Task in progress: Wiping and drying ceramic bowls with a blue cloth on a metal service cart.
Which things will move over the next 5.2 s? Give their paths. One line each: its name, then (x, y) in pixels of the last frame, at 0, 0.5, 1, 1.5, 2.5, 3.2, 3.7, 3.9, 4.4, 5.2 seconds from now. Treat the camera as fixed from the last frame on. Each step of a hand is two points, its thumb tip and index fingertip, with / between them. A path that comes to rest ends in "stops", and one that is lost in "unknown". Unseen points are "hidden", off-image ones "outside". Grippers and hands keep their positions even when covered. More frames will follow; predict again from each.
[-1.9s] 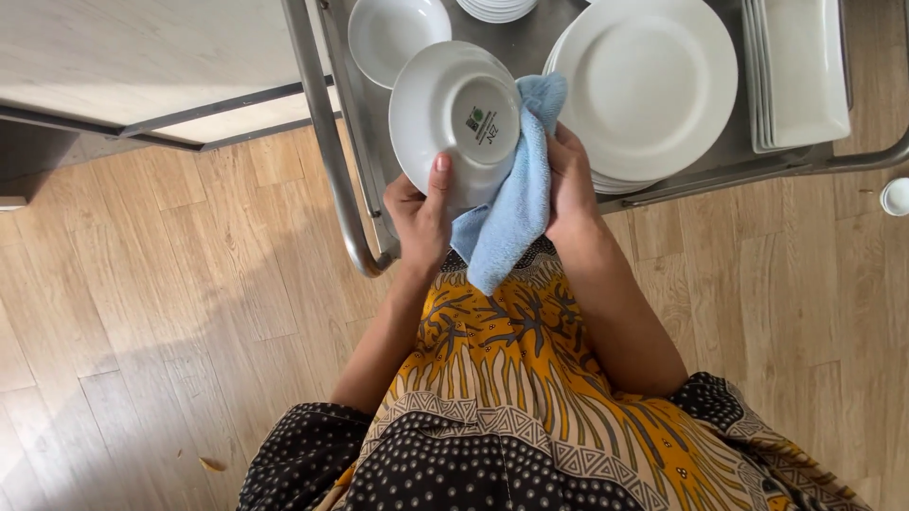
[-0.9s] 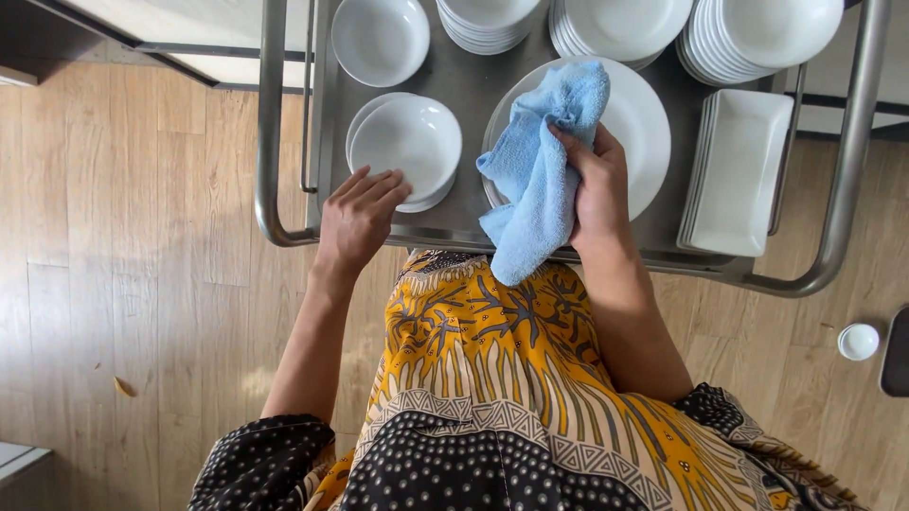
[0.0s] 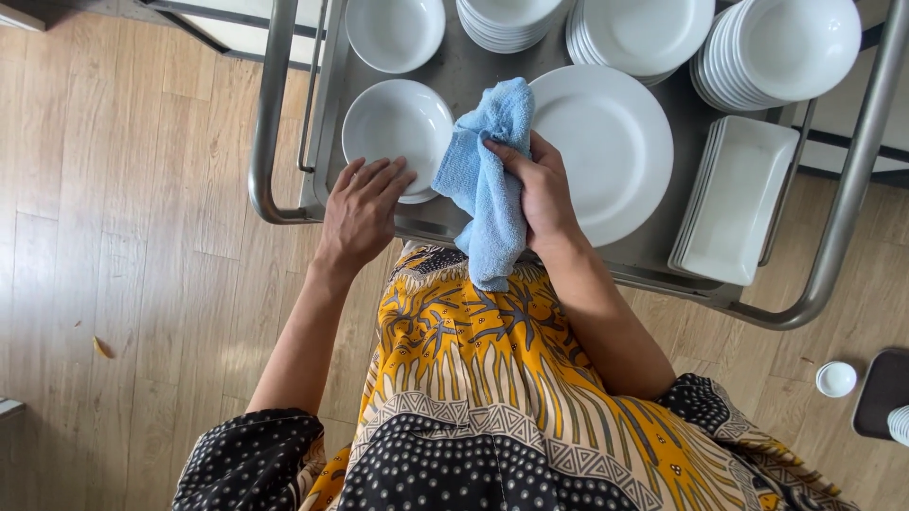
light blue cloth: (487, 177) (458, 165) (452, 175) (492, 126) (458, 158) (464, 202) (408, 167) (382, 188) (415, 177) (435, 166)
white ceramic bowl: (395, 27) (395, 27) (387, 4) (323, 0) (414, 122) (410, 168) (363, 95) (328, 132) (365, 132) (398, 110)
left hand: (391, 192)/(412, 179) (329, 36)/(324, 21) (363, 25)/(352, 20) (286, 25)/outside (369, 139)/(377, 91) (398, 107)/(403, 151) (281, 80)/(324, 83) (257, 79)/(283, 112) (299, 85)/(331, 100) (329, 105)/(359, 96)
right hand: (480, 137)/(487, 137) (465, 131)/(463, 124) (470, 145)/(472, 136) (481, 149)/(528, 118) (466, 193)/(457, 180) (472, 186)/(470, 178) (420, 165)/(418, 165) (405, 176)/(403, 178) (400, 178)/(397, 178) (469, 147)/(458, 145)

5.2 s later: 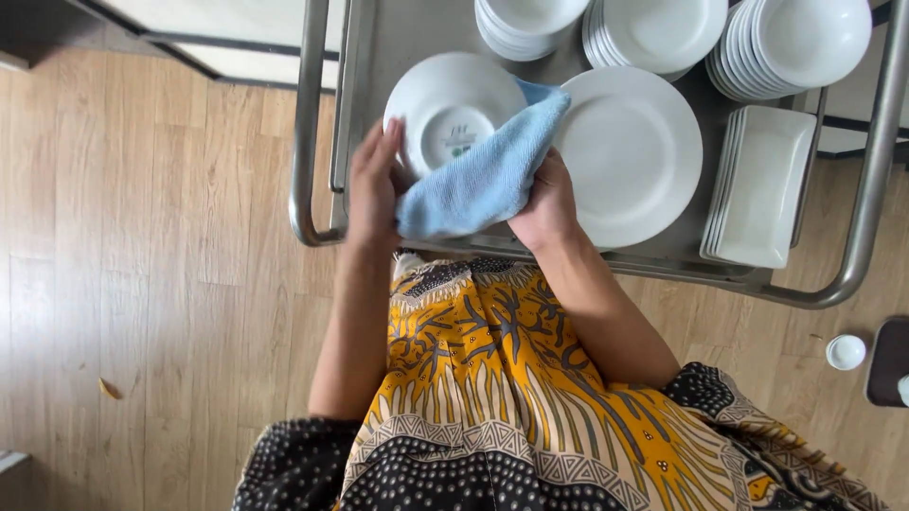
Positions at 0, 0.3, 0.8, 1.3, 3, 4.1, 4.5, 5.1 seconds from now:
light blue cloth: (486, 173) (461, 190) (415, 215) (466, 179) (477, 181) (497, 164) (478, 187) (484, 176)
white ceramic bowl: (454, 121) (422, 141) (346, 184) (430, 112) (416, 148) (455, 112) (417, 165) (442, 128)
left hand: (392, 121)/(411, 111) (365, 128)/(384, 118) (356, 128)/(380, 143) (365, 84)/(394, 96) (389, 94)/(411, 121) (409, 71)/(431, 86) (417, 116)/(433, 135) (394, 82)/(413, 101)
right hand: (518, 152)/(508, 150) (491, 156)/(489, 164) (468, 163)/(465, 167) (494, 156)/(495, 159) (522, 150)/(525, 147) (525, 141)/(525, 138) (528, 143)/(528, 140) (522, 136)/(520, 132)

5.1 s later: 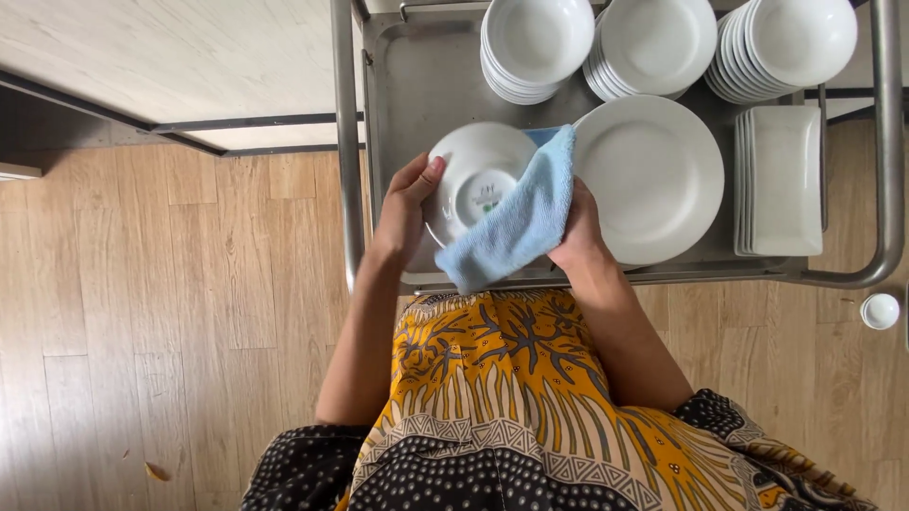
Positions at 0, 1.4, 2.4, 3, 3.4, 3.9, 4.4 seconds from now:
light blue cloth: (521, 217) (522, 209) (519, 209) (524, 197) (529, 175) (537, 162) (499, 217)
white ceramic bowl: (483, 185) (490, 168) (487, 171) (488, 156) (482, 153) (492, 167) (433, 147)
left hand: (445, 158)/(462, 169) (450, 156)/(466, 155) (441, 160)/(458, 164) (442, 151)/(459, 147) (436, 163)/(450, 146) (476, 197)/(477, 198) (369, 163)/(376, 136)
right hand: (552, 176)/(551, 173) (555, 178)/(551, 174) (554, 172)/(549, 168) (555, 168)/(548, 163) (531, 174)/(541, 132) (502, 193)/(506, 163) (488, 221)/(492, 201)

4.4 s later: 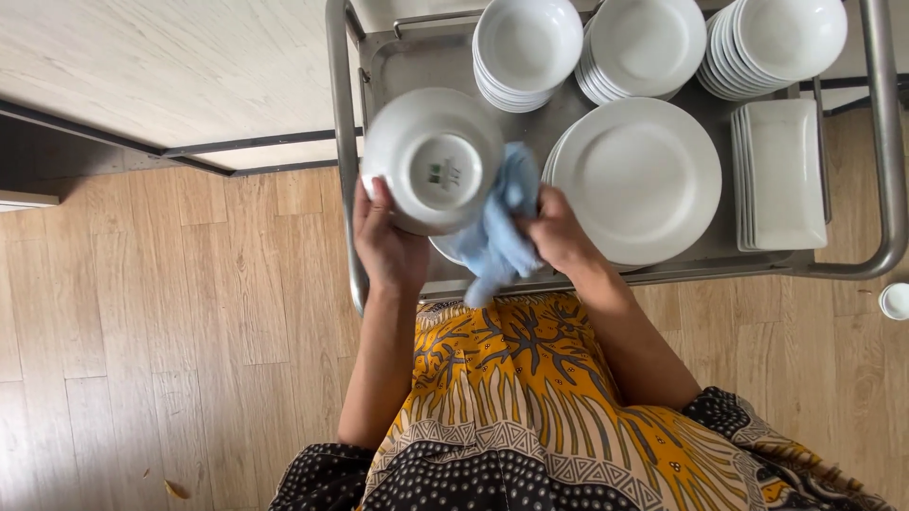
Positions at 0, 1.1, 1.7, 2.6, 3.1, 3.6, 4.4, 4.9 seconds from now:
light blue cloth: (500, 224) (552, 225) (567, 215) (511, 224) (491, 240) (482, 248) (552, 251) (584, 237)
white ceramic bowl: (432, 160) (473, 203) (479, 206) (464, 214) (442, 235) (432, 252) stops
short stack of white bowls: (449, 248) (449, 248) (449, 248) (480, 215) (452, 233) (441, 248) (449, 247) (443, 254)
left hand: (370, 180)/(375, 153) (485, 248)/(491, 247) (488, 256)/(500, 242) (454, 179)/(456, 187) (422, 215)/(420, 192) (404, 241)/(400, 219) (430, 197)/(449, 201) (435, 194)/(438, 217)
right hand: (489, 229)/(492, 210) (562, 205)/(562, 201) (576, 184)/(571, 181) (498, 186)/(488, 211) (477, 214)/(468, 225) (461, 230)/(466, 221) (535, 237)/(522, 228) (579, 220)/(560, 205)

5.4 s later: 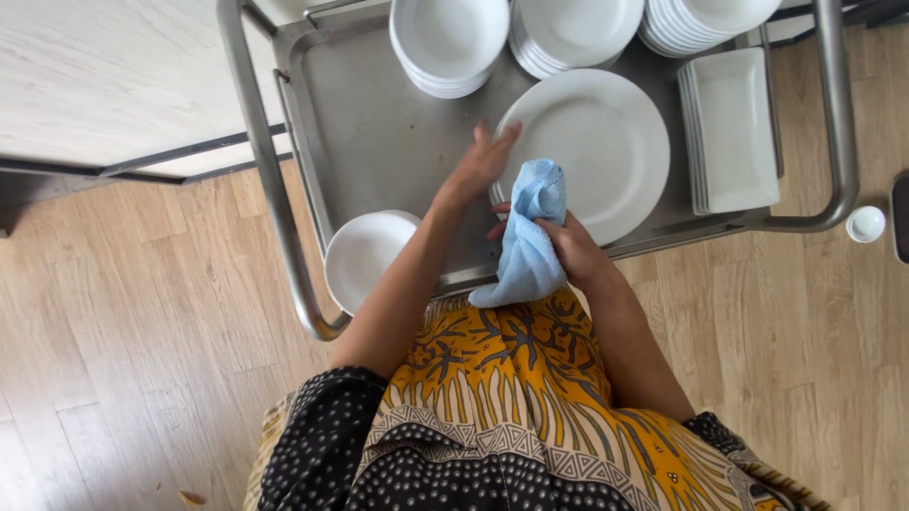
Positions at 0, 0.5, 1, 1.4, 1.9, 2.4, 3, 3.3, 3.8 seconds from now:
light blue cloth: (528, 237) (555, 235) (587, 231) (580, 226) (544, 230) (528, 221) (510, 187) (440, 144) (387, 257)
stack of round white plates: (582, 156) (590, 155) (627, 152) stops
white ceramic bowl: (449, 30) (449, 30) (449, 30) (449, 30) (447, 26) (438, 28) (388, 59) (365, 162) (338, 265)
left hand: (514, 122)/(485, 121) (530, 126)/(505, 116) (565, 117)/(540, 110) (531, 89)/(507, 102) (435, 60)/(417, 75) (419, 66)/(427, 97) (370, 109)/(388, 150) (337, 206)/(351, 243) (271, 255)/(300, 248)
right hand: (515, 216)/(509, 197) (545, 211)/(540, 197) (577, 207)/(572, 190) (567, 203)/(561, 186) (543, 203)/(510, 203) (526, 195)/(495, 194) (522, 153)/(500, 136) (397, 155)/(453, 103) (366, 238)/(380, 233)

